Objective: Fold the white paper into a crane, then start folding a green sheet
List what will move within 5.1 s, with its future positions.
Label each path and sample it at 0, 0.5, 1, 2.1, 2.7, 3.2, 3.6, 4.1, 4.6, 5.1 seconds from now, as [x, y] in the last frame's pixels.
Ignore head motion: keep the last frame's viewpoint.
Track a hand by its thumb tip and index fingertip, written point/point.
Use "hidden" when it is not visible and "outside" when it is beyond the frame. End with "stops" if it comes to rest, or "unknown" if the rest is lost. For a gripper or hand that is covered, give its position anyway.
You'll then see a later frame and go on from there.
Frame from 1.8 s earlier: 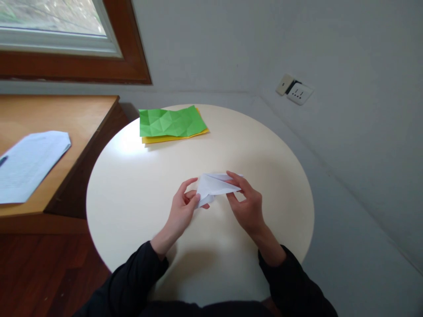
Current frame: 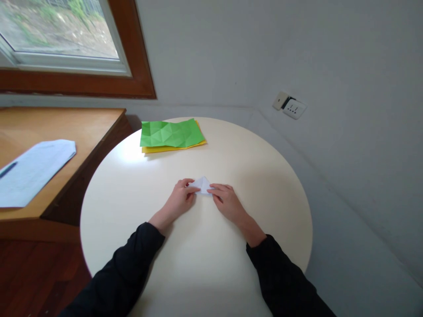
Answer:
left hand: [191, 193]/[200, 190] [193, 190]/[198, 182] [204, 197]/[207, 189] [193, 191]/[195, 190] [193, 190]/[196, 193] [192, 189]/[193, 193] [190, 189]/[192, 193] [188, 187]/[187, 191] [186, 190]/[187, 191] [183, 191]/[185, 193]
right hand: [215, 194]/[205, 192] [211, 196]/[204, 193] [209, 197]/[202, 197] [206, 199]/[204, 189] [206, 194]/[204, 195] [205, 190]/[205, 193] [201, 193]/[200, 192] [199, 190]/[198, 192] stops

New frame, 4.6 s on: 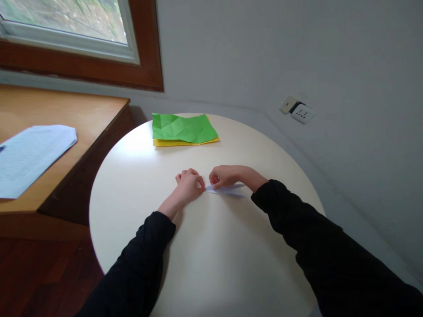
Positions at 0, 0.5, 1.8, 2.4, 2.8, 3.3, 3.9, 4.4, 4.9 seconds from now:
folded white paper: [220, 190] [220, 189] [220, 187] [220, 188] [220, 188] [221, 188] [220, 189] [214, 183] [222, 188]
left hand: [202, 187]/[203, 189] [200, 188]/[201, 190] [202, 184]/[199, 188] [201, 186]/[198, 186] [204, 184]/[201, 185] [202, 184]/[200, 185] [202, 185]/[200, 186] [207, 182]/[210, 182] [218, 192]/[220, 190]
right hand: [217, 188]/[215, 189] [216, 185]/[214, 187] [213, 184]/[209, 183] [213, 184]/[209, 184] [212, 185]/[209, 184] [213, 185]/[211, 184] [217, 185]/[217, 183] [217, 182]/[218, 183] [225, 193]/[224, 195]

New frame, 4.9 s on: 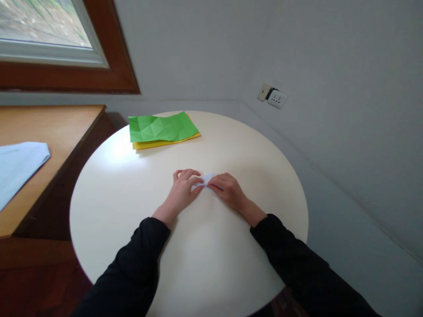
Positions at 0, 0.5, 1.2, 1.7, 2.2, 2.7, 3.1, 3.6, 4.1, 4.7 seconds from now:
folded white paper: [206, 180] [209, 184] [214, 186] [210, 191] stops
left hand: [202, 185]/[203, 183] [200, 189]/[201, 193] [206, 182]/[206, 186] [213, 187]/[209, 191] unknown
right hand: [209, 185]/[208, 187] [221, 186]/[218, 188] [221, 186]/[219, 189] [222, 185]/[221, 188] [225, 185]/[223, 188] [223, 187]/[223, 190] [224, 185]/[224, 189] stops

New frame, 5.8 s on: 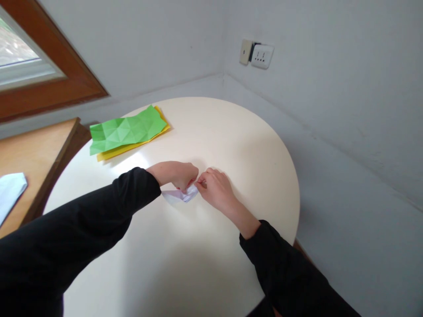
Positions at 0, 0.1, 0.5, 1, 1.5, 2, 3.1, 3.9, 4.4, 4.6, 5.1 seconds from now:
folded white paper: [182, 194] [183, 194] [182, 197] [183, 195] [183, 195] [184, 193] [169, 188] [166, 189] [174, 186] [172, 188] [167, 189]
left hand: [183, 192]/[184, 191] [183, 193]/[183, 191] [183, 195]/[184, 191] [183, 193]/[183, 191] [184, 194]/[182, 191] [182, 194]/[182, 190] [156, 189]/[159, 192] [162, 194]/[161, 188] [165, 192]/[173, 193] [165, 193]/[171, 194] [163, 195]/[164, 191]
right hand: [198, 182]/[198, 186] [198, 182]/[198, 186] [198, 182]/[198, 186] [199, 182]/[198, 185] [199, 181]/[200, 185] [201, 178]/[199, 182] [174, 191]/[180, 177] [178, 189]/[180, 197] [181, 186]/[181, 190] [175, 193]/[175, 180] [173, 202]/[151, 196]

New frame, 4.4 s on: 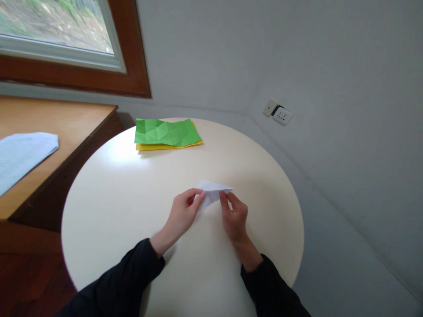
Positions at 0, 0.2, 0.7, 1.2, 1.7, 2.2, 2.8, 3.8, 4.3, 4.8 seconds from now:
folded white paper: [211, 191] [210, 192] [209, 192] [205, 190] [204, 188] [202, 195] [199, 202] [198, 209] [196, 208] [202, 206]
left hand: [205, 194]/[206, 197] [203, 195]/[206, 198] [204, 195]/[203, 193] [199, 193]/[192, 188] [199, 191]/[191, 187] [196, 196]/[196, 189] [191, 203]/[196, 206] [182, 207]/[181, 211] [184, 206]/[183, 196] [187, 212]/[194, 215]
right hand: [220, 193]/[216, 196] [213, 197]/[214, 186] [210, 204]/[200, 193] [209, 208]/[195, 193] [206, 210]/[194, 192] [209, 201]/[204, 199] [203, 210]/[201, 213] [197, 201]/[194, 204] [193, 201]/[194, 203] [214, 211]/[211, 212]

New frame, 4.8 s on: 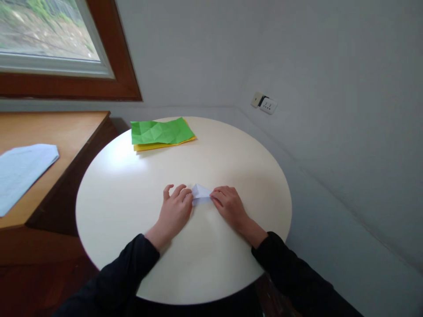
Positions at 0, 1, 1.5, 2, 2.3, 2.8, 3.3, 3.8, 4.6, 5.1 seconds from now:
folded white paper: [200, 194] [207, 193] [211, 191] [206, 192] [203, 193] [200, 185] [206, 182] [204, 185] stops
left hand: [188, 200]/[194, 202] [212, 189]/[206, 181] [208, 188]/[205, 188] [201, 185]/[201, 186] [200, 186]/[199, 190] [198, 185]/[199, 187] [197, 186]/[194, 177] [195, 186]/[197, 190] [196, 185]/[193, 186] [197, 186]/[193, 183]
right hand: [212, 197]/[209, 198] [218, 192]/[217, 195] [221, 191]/[222, 193] [218, 186]/[224, 176] [209, 187]/[216, 175] [206, 182]/[210, 174] [214, 178]/[216, 175] [209, 183]/[212, 180] [210, 186]/[210, 184] [201, 194]/[193, 192]

